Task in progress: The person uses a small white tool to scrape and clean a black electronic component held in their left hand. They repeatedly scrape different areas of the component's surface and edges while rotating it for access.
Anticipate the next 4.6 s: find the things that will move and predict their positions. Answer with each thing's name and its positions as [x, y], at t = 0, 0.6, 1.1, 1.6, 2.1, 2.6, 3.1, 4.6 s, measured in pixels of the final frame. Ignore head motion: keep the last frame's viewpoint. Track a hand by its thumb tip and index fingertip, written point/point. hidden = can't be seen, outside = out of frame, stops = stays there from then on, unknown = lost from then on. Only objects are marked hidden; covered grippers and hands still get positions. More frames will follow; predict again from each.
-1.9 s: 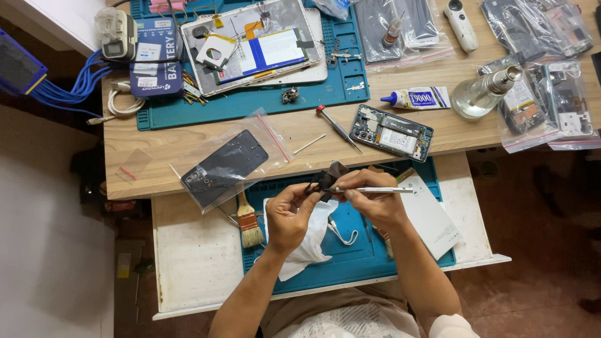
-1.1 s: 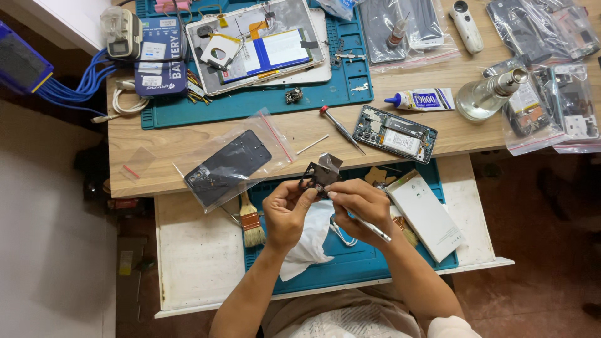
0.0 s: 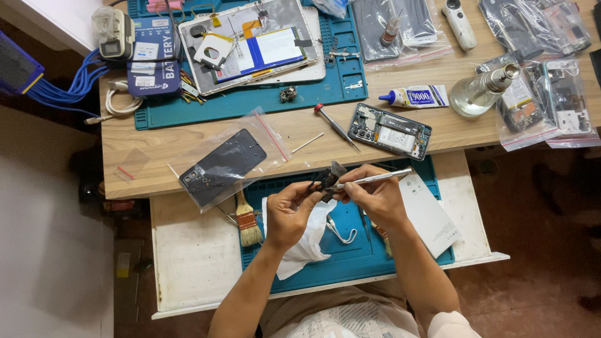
black plastic phone component: [328, 180] [322, 174] [320, 174] [324, 175] [316, 175] [324, 188] [320, 180] [312, 184]
slim white-silver craft knife: [371, 179] [363, 210] [363, 204] [367, 189] [373, 186] [373, 184] [360, 189] [351, 215]
left hand: [317, 195]/[318, 183] [312, 188]/[312, 179] [311, 188]/[309, 179] [314, 188]/[313, 180] [304, 181]/[305, 176] [310, 190]/[304, 168] [311, 186]/[303, 167] [307, 187]/[302, 179]
right hand: [345, 189]/[339, 183] [332, 196]/[328, 190] [333, 191]/[325, 186] [339, 188]/[335, 180] [355, 172]/[351, 155] [350, 181]/[353, 155] [331, 183]/[342, 163] [321, 197]/[319, 199]

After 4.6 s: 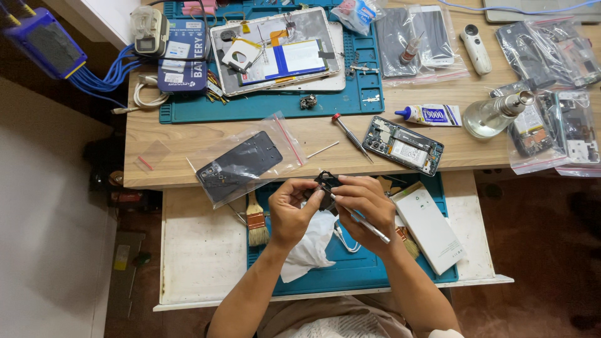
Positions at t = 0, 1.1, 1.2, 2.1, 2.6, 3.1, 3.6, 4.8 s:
black plastic phone component: [326, 189] [330, 191] [331, 192] [333, 197] [335, 201] [332, 201] [332, 198] [338, 203]
slim white-silver craft knife: [363, 222] [371, 201] [373, 198] [374, 191] [372, 184] [395, 185] [353, 212] [376, 216]
left hand: [320, 192]/[315, 184] [326, 195]/[322, 184] [328, 197]/[323, 183] [329, 201]/[327, 184] [333, 211]/[331, 189] [329, 207]/[329, 185] [328, 206]/[330, 181] [339, 223]/[341, 196]
right hand: [335, 201]/[333, 203] [344, 196]/[344, 192] [345, 196]/[345, 190] [348, 194]/[349, 185] [355, 188]/[352, 185] [374, 183]/[367, 176] [334, 197]/[330, 191] [341, 203]/[337, 200]

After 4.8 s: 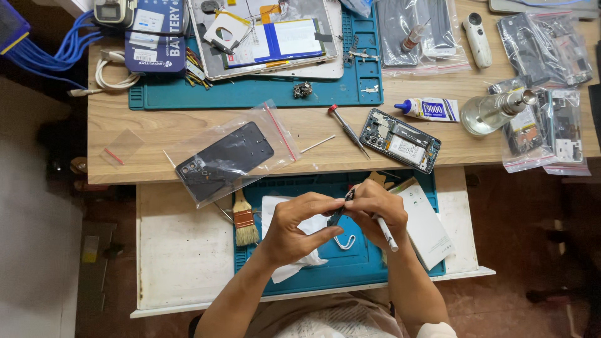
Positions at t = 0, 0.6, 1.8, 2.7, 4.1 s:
slim white-silver craft knife: [381, 223] [371, 194] [369, 188] [370, 190] [375, 192]
left hand: [341, 228]/[344, 201] [347, 227]/[334, 186] [345, 220]/[334, 188] [345, 222]/[335, 192] [328, 223]/[323, 195]
right hand: [343, 208]/[340, 205] [339, 197]/[336, 193] [338, 193]/[335, 189] [336, 196]/[335, 193] [344, 196]/[341, 189]

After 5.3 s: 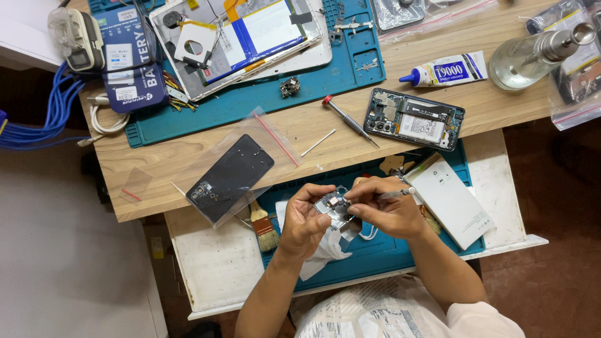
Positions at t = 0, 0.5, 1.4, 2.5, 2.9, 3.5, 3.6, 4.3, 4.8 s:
black plastic phone component: [338, 210] [340, 209] [337, 206] [348, 201] [323, 181] [324, 180] [324, 181] [318, 182] [316, 181]
slim white-silver craft knife: [383, 196] [392, 194] [380, 204] [424, 200] [386, 213] [388, 207] [388, 207] [378, 205] [377, 205]
left hand: [330, 218]/[331, 188] [332, 218]/[333, 185] [324, 204]/[330, 184] [330, 201]/[328, 176] [309, 195]/[297, 181] [322, 199]/[322, 187] stops
right hand: [347, 208]/[343, 197] [356, 200]/[348, 194] [347, 196]/[340, 194] [418, 193]/[381, 165] [353, 208]/[350, 197] [357, 202]/[350, 193] [355, 201]/[350, 194] [348, 201]/[342, 193] [345, 200]/[340, 194]

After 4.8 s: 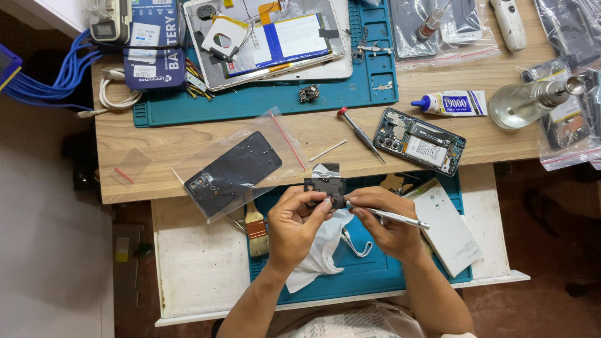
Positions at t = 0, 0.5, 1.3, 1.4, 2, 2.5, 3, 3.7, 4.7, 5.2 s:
slim white-silver craft knife: [386, 214] [387, 199] [384, 198] [384, 196] [381, 220] [375, 220] [377, 224] [377, 224] stops

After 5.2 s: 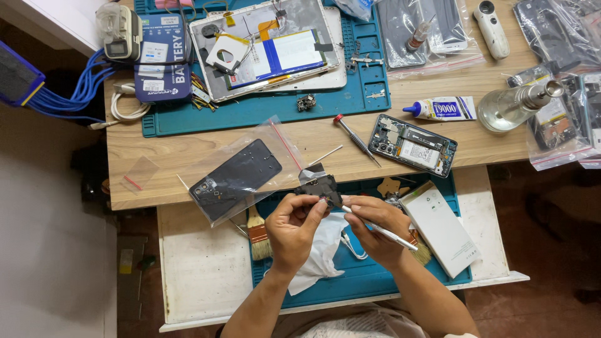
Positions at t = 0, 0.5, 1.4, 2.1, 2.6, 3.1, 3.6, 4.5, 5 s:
slim white-silver craft knife: [375, 226] [373, 225] [378, 222] [374, 223] [372, 223] [378, 205] [384, 201] [386, 198] [384, 196]
left hand: [325, 203]/[319, 198] [324, 204]/[319, 200] [328, 206]/[305, 187] [325, 204]/[318, 201] [325, 202]/[318, 200] [326, 205]/[319, 197] [331, 209]/[324, 200] [333, 212]/[328, 205] [334, 213]/[329, 203]
right hand: [344, 216]/[351, 209] [341, 215]/[349, 209] [348, 211]/[353, 206] [342, 213]/[346, 205] [340, 213]/[345, 206] [350, 204]/[350, 198] [354, 204]/[352, 197] [359, 203]/[357, 199] [361, 201]/[358, 198]

